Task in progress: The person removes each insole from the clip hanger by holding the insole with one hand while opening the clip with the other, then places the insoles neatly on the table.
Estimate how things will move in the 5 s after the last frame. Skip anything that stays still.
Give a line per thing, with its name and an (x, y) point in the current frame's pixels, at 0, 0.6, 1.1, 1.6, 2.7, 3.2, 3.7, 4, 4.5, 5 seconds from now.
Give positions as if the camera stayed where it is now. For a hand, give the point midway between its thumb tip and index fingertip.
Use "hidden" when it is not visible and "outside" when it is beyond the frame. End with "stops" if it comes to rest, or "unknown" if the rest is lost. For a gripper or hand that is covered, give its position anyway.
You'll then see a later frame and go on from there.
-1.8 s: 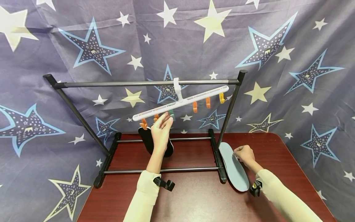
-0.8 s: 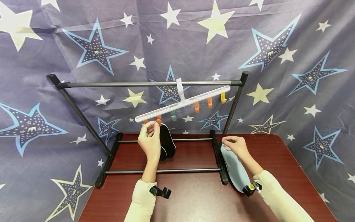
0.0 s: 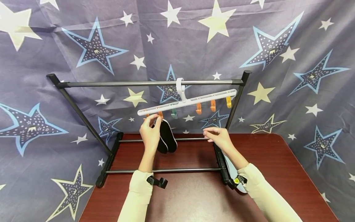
black insole: (168, 136) (168, 136) (168, 136) (168, 136) (177, 146) (176, 148) (173, 150) stops
right hand: (199, 131) (187, 133) (180, 135) (176, 137) (175, 141) (174, 142) stops

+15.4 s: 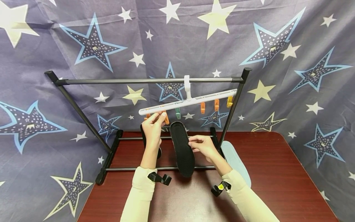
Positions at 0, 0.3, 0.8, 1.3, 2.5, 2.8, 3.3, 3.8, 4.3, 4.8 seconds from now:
black insole: (183, 149) (184, 149) (188, 148) (191, 148) (204, 150) (207, 150) (212, 151) (219, 153) (226, 153) (231, 154)
right hand: (184, 141) (185, 140) (189, 140) (193, 140) (206, 141) (208, 142) (212, 143) (219, 144) (226, 145) (230, 146)

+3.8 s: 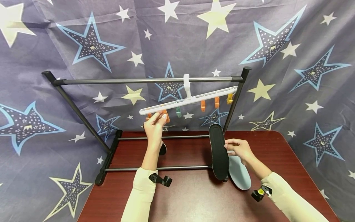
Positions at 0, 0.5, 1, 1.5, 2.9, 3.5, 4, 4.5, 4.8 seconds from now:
black insole: (219, 152) (226, 153) (231, 153) (235, 154) (237, 160) (237, 161) stops
right hand: (219, 144) (226, 145) (230, 146) (234, 146) (236, 153) (235, 153) (235, 155) stops

